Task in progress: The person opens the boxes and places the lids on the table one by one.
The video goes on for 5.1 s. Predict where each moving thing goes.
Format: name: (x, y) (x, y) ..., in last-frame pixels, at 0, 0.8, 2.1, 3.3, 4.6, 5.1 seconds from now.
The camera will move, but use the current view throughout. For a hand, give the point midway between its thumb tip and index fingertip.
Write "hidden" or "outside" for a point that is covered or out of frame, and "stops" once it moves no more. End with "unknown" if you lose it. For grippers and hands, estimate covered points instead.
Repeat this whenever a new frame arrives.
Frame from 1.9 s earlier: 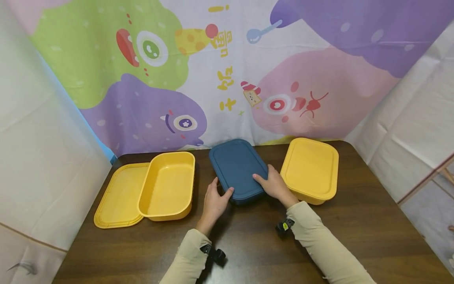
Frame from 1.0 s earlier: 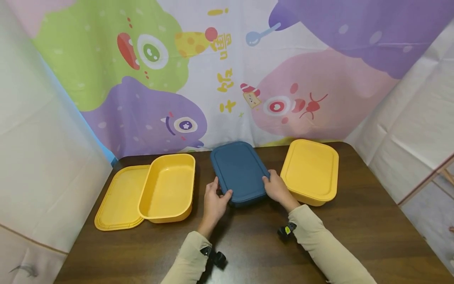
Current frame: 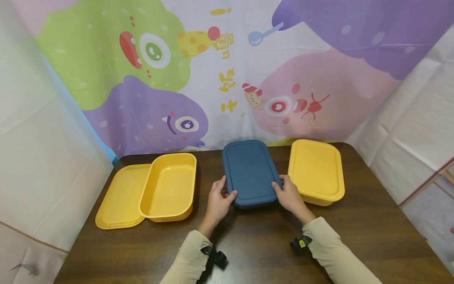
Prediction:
dark blue lid: (251, 171) (260, 175) (267, 178) stops
dark blue box: (251, 181) (260, 184) (267, 188) stops
left hand: (228, 181) (236, 185) (242, 187) stops
right hand: (272, 177) (282, 182) (288, 186) stops

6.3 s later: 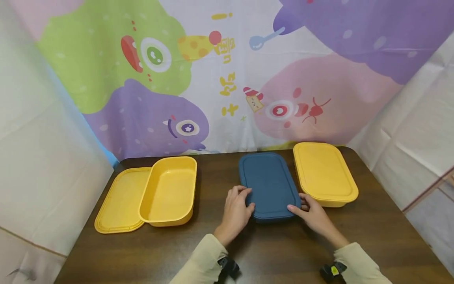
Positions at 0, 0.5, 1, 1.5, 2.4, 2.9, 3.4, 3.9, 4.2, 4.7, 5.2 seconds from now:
dark blue lid: (269, 184) (269, 183) (269, 183) (269, 183) (269, 183) (269, 182) (270, 179) (269, 174) (267, 172) (262, 168) (253, 162)
left hand: (250, 193) (267, 197) (281, 207) (282, 211) (281, 211) (279, 209) (282, 201) (280, 197) (276, 194) (266, 189) (253, 185)
right hand: (288, 196) (286, 202) (286, 204) (285, 204) (286, 204) (284, 205) (286, 206) (285, 203) stops

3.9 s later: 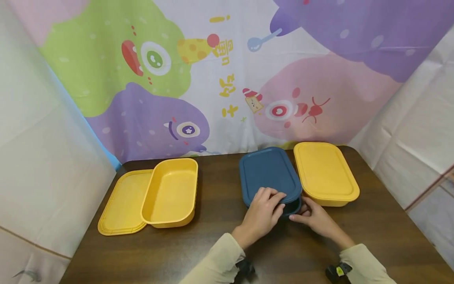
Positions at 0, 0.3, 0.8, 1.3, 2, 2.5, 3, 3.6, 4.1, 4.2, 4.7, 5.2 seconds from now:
dark blue lid: (269, 174) (267, 172) (262, 168) (253, 163) (233, 162) (234, 168) (232, 176) (228, 178) (226, 181) (226, 181) (224, 185) (222, 187)
left hand: (280, 196) (276, 194) (266, 189) (253, 185) (232, 183) (230, 185) (229, 189) (223, 194) (221, 199) (221, 200) (215, 203) (212, 209)

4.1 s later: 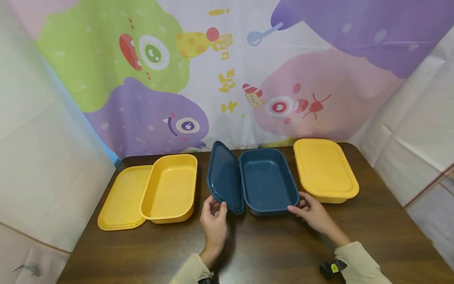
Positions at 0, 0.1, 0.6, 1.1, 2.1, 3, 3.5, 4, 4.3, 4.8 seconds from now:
dark blue lid: (226, 177) (225, 178) (223, 182) (221, 184) stops
left hand: (220, 195) (220, 197) (214, 200) (211, 205) (212, 210) (209, 214) (212, 215) (219, 210) (224, 208) (234, 203)

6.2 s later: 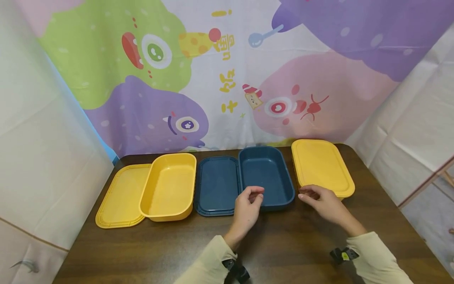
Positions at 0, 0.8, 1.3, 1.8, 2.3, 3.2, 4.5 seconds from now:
left hand: (259, 189) (281, 186) (293, 187) (305, 187) (306, 188) (309, 194) (305, 193)
right hand: (294, 190) (309, 180) (318, 178) (328, 178) (338, 179) (343, 184) (340, 184)

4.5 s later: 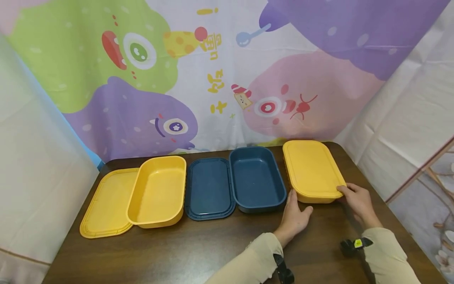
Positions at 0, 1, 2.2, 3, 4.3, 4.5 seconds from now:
right hand: (330, 182) (327, 185) (326, 184) (328, 185) (306, 198) (305, 200)

